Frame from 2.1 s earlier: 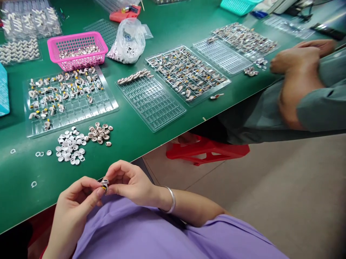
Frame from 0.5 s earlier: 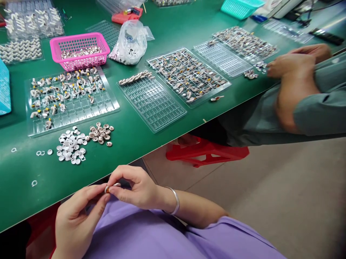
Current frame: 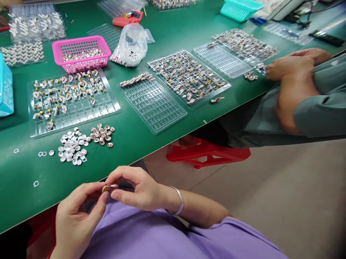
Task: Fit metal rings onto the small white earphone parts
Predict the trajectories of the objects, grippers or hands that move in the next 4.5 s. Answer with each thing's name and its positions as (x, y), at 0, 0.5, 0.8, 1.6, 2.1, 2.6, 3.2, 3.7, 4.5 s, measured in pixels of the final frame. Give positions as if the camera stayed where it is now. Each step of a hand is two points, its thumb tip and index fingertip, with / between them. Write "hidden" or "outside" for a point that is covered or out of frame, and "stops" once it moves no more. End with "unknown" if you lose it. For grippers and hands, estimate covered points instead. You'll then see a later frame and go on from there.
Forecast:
left hand: (107, 194)/(107, 188) (105, 193)/(104, 186) (105, 195)/(105, 186) (105, 195)/(102, 188) (103, 202)/(102, 191) (108, 198)/(106, 190) (106, 198)/(103, 191) (104, 193)/(105, 193) (106, 196)/(106, 200)
right hand: (111, 195)/(107, 188) (111, 198)/(109, 194) (113, 198)/(110, 197) (109, 196)/(102, 189) (111, 193)/(109, 188) (113, 193)/(109, 193) (112, 198)/(107, 193) (111, 198)/(109, 198) (109, 197)/(111, 185)

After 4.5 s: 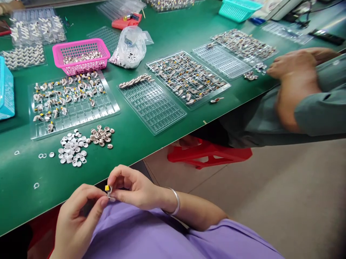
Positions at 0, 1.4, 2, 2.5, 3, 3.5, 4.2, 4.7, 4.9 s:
small white earphone assembly: (109, 192) (113, 203) (109, 195) (106, 193) (107, 193) (107, 193) (107, 193) (109, 194) (110, 196)
left hand: (105, 197)/(106, 202) (109, 196)/(107, 194) (111, 202)/(108, 193) (106, 196)/(106, 188) (107, 199)/(108, 190) (106, 199)/(106, 189) (104, 202)/(104, 192) (108, 202)/(106, 195) (109, 203)/(109, 198)
right hand: (108, 199)/(111, 187) (112, 200)/(107, 204) (115, 189)/(109, 195) (116, 189)/(108, 195) (115, 194)/(108, 197) (112, 194)/(110, 195) (112, 192)/(109, 192) (112, 192)/(105, 191) (112, 195)/(108, 195)

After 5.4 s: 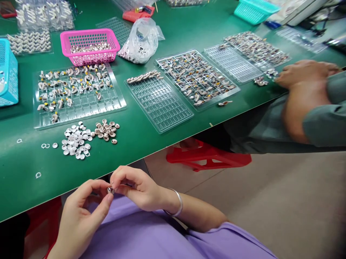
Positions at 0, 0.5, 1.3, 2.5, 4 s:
left hand: (110, 195)/(110, 190) (109, 192)/(109, 188) (111, 197)/(111, 189) (110, 196)/(111, 187) (103, 194)/(108, 186)
right hand: (115, 189)/(115, 192) (121, 188)/(115, 200) (119, 194)/(115, 195) (121, 188)/(113, 194) (114, 192)/(112, 184)

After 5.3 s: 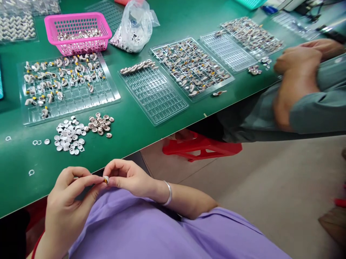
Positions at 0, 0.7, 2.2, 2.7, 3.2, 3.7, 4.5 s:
left hand: (100, 183)/(101, 180) (103, 181)/(100, 185) (106, 186)/(101, 179) stops
right hand: (106, 183)/(105, 177) (105, 185)/(106, 179) (107, 189)/(103, 183) (108, 190)/(105, 181) (108, 187)/(109, 184) (110, 183)/(106, 183) (109, 185)/(106, 181)

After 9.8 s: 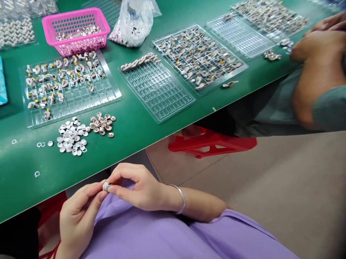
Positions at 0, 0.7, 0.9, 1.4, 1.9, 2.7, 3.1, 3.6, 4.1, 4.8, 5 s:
left hand: (105, 193)/(107, 185) (106, 189)/(103, 178) (107, 192)/(103, 180) (106, 197)/(104, 185) (106, 197)/(104, 186) (105, 198)/(103, 188) (105, 198)/(102, 188) (105, 197)/(106, 188) (104, 197)/(107, 188) (106, 194)/(103, 190) (105, 195)/(100, 190)
right hand: (107, 190)/(108, 189) (108, 188)/(108, 187) (108, 189)/(108, 186) (113, 191)/(108, 191) (117, 193)/(108, 191) (116, 193)/(109, 190) (118, 194)/(109, 191) (116, 193)/(107, 190) (112, 190)/(106, 188) (106, 192)/(106, 191) (107, 194)/(107, 193)

